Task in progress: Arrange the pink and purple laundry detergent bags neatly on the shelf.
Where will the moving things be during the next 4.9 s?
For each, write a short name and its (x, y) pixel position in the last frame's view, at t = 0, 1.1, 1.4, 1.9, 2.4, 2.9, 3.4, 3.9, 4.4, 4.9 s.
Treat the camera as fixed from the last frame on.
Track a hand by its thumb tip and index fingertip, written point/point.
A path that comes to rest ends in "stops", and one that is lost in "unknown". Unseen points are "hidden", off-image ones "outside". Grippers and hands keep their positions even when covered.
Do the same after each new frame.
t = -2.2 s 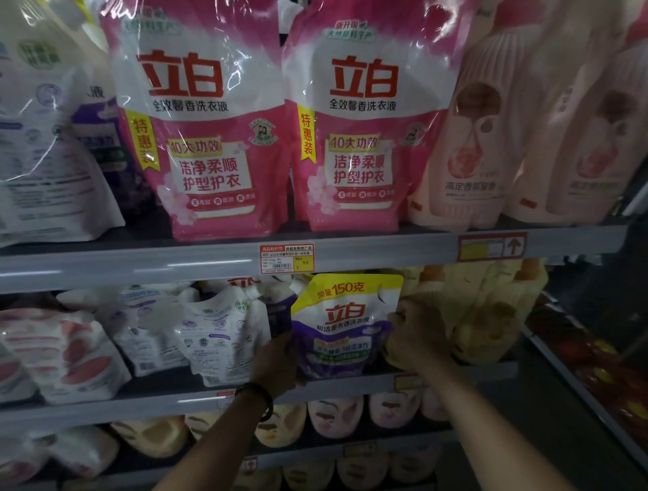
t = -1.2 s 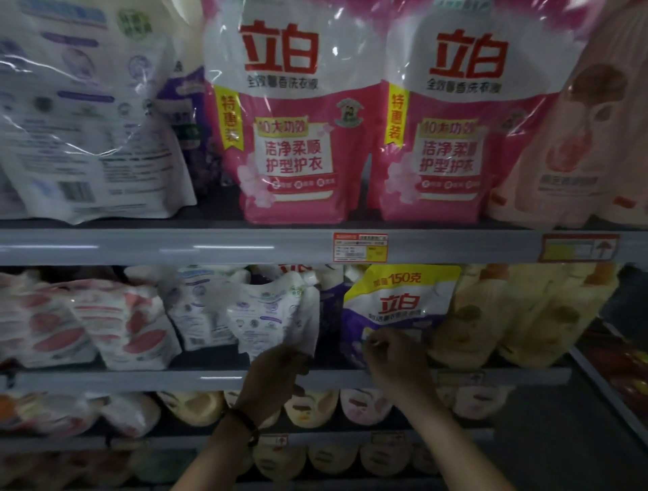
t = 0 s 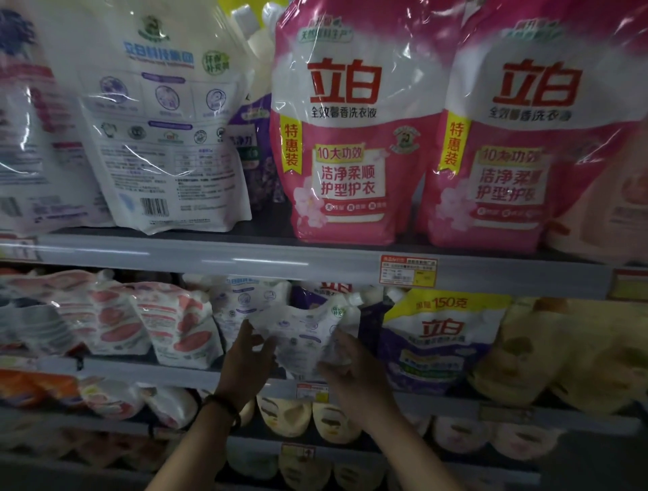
purple detergent pouch with yellow top: (302, 337) (306, 340) (305, 344) (312, 326) (317, 338) (320, 352) (336, 346) (340, 342) (328, 333) (330, 330)
left hand: (276, 337)/(270, 317) (274, 328)/(283, 330) (277, 330)/(286, 334) (290, 356)/(296, 353) (315, 383)/(326, 363) (289, 348)/(294, 343) (305, 319)/(317, 321) (308, 317)/(314, 319) (285, 315)/(285, 323) (284, 327)/(287, 330)
right hand: (319, 357)/(329, 326) (305, 353)/(330, 325) (310, 338)/(335, 309) (271, 335)/(312, 307) (314, 340)/(313, 321) (333, 329)/(330, 333) (352, 331)/(356, 342) (363, 328)/(361, 331) (358, 314)/(361, 325) (364, 308)/(365, 305)

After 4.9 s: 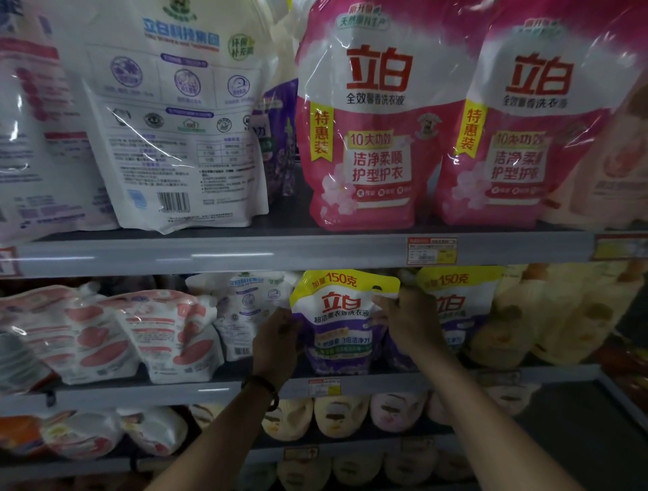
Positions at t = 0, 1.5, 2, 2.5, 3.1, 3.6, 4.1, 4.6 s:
purple detergent pouch with yellow top: (246, 312) (246, 312) (246, 312) (246, 312) (224, 320) (229, 322) (238, 326) (233, 334)
left hand: (294, 324)/(299, 326) (302, 324)/(305, 326) (279, 332)/(282, 330) (238, 347)/(234, 331) (223, 349)/(229, 328) (226, 347)/(223, 317) (224, 349)/(218, 320) (223, 355)/(215, 324)
right hand: (376, 295)/(376, 293) (383, 294)/(389, 300) (369, 314)/(385, 315) (263, 337)/(264, 335) (214, 295)/(210, 294) (199, 292)/(214, 299) (225, 305)/(252, 313) (238, 318)/(240, 322)

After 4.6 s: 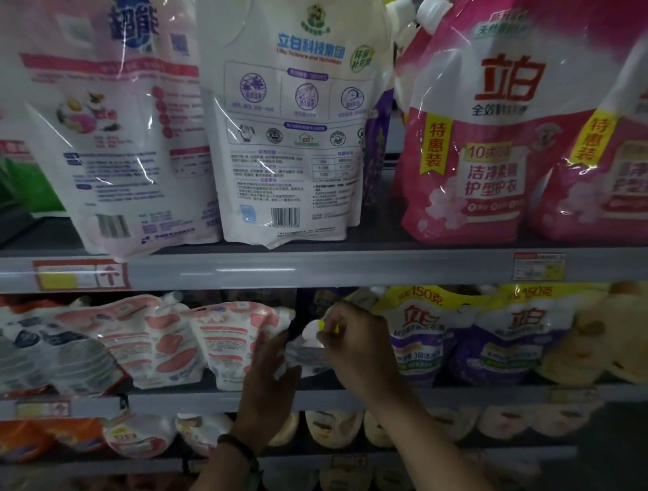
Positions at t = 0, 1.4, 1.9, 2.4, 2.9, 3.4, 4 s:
purple detergent pouch with yellow top: (312, 345) (340, 363) (343, 358) (348, 356) (344, 354) (337, 347) (314, 334)
pink and white detergent pouch: (237, 343) (237, 343) (237, 343) (237, 343) (237, 343) (237, 343) (216, 331)
left hand: (296, 365)/(289, 333) (322, 370)/(328, 379) (340, 376)/(350, 370) (311, 356)/(320, 344) (305, 329)/(320, 330) (302, 337)/(310, 340) (271, 323)/(276, 322)
right hand: (321, 330)/(329, 335) (325, 324)/(347, 332) (339, 331)/(347, 343) (358, 332)/(357, 333) (361, 329)/(356, 326) (366, 319)/(360, 320) (346, 311)/(355, 307)

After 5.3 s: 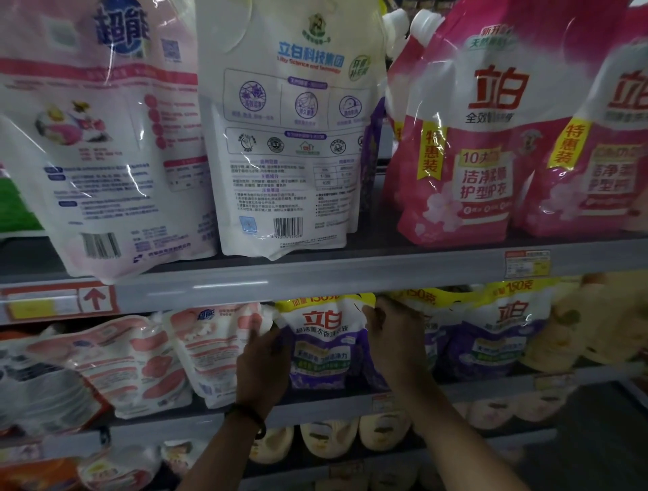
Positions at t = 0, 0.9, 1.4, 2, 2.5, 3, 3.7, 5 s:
pink and white detergent pouch: (216, 351) (216, 351) (216, 351) (216, 351) (216, 353) (209, 363) (212, 372) (214, 369)
left hand: (291, 336)/(300, 333) (315, 370)/(296, 331) (290, 378)/(286, 356) (201, 381)/(171, 357) (197, 372)/(172, 336) (190, 368)/(182, 348) (173, 387)/(184, 372) (221, 416)/(232, 393)
right hand: (365, 309)/(371, 310) (350, 332)/(353, 335) (321, 344)/(323, 340) (252, 370)/(252, 367) (228, 377)/(229, 369) (190, 368)/(193, 348) (149, 393)/(214, 335) (212, 333)/(234, 362)

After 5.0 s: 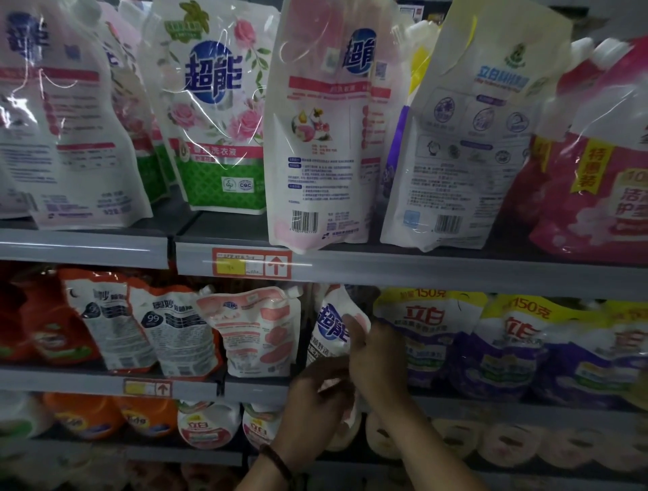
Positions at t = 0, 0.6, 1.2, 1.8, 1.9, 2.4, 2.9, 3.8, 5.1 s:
pink and white detergent pouch: (335, 344) (332, 339) (338, 330) (342, 333) (343, 333) stops
left hand: (343, 386)/(357, 367) (345, 406)/(327, 363) (350, 395)/(318, 356) (342, 391)/(329, 356) (337, 392)/(325, 357) (330, 389)/(317, 362) (312, 388)/(295, 365) (225, 333)/(215, 320) (211, 318)/(222, 317)
right hand: (347, 311)/(355, 340) (343, 290)/(346, 298) (362, 286)/(360, 296) (365, 288)/(365, 287) (364, 295)/(364, 294) (362, 307)/(394, 281) (337, 333)/(345, 318) (265, 357)/(267, 339) (240, 353)/(270, 308)

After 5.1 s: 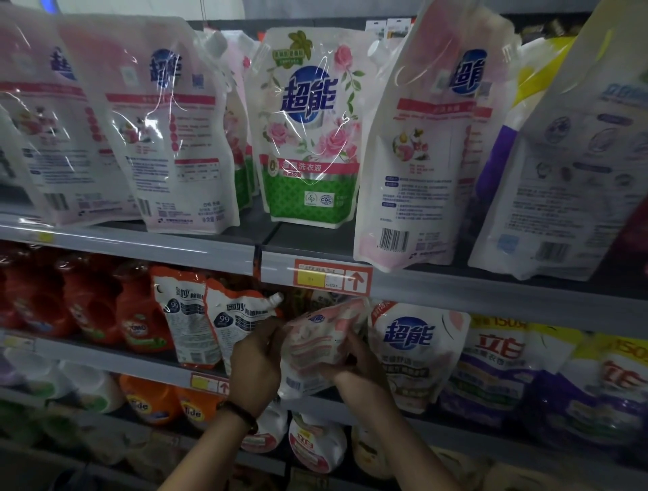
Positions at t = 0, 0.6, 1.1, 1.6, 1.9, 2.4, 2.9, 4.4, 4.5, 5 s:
pink and white detergent pouch: (316, 349) (319, 352) (322, 340) (331, 353) (331, 359) (332, 360) (333, 354) (329, 346) stops
left hand: (281, 325)/(290, 326) (293, 347)/(307, 351) (321, 370)/(335, 380) (328, 373)/(346, 360) (311, 337)/(314, 324) (314, 325)/(315, 334) (300, 315)/(296, 315) (288, 325)/(288, 320) (286, 329)/(288, 325) (290, 341)/(291, 357)
right hand: (308, 364)/(334, 322) (297, 352)/(302, 338) (305, 338)/(316, 323) (346, 333)/(343, 345) (345, 337)/(352, 337) (351, 334)/(355, 353) (360, 322)/(359, 342) (359, 316)/(357, 315) (360, 314)/(358, 315) (370, 313)/(368, 304)

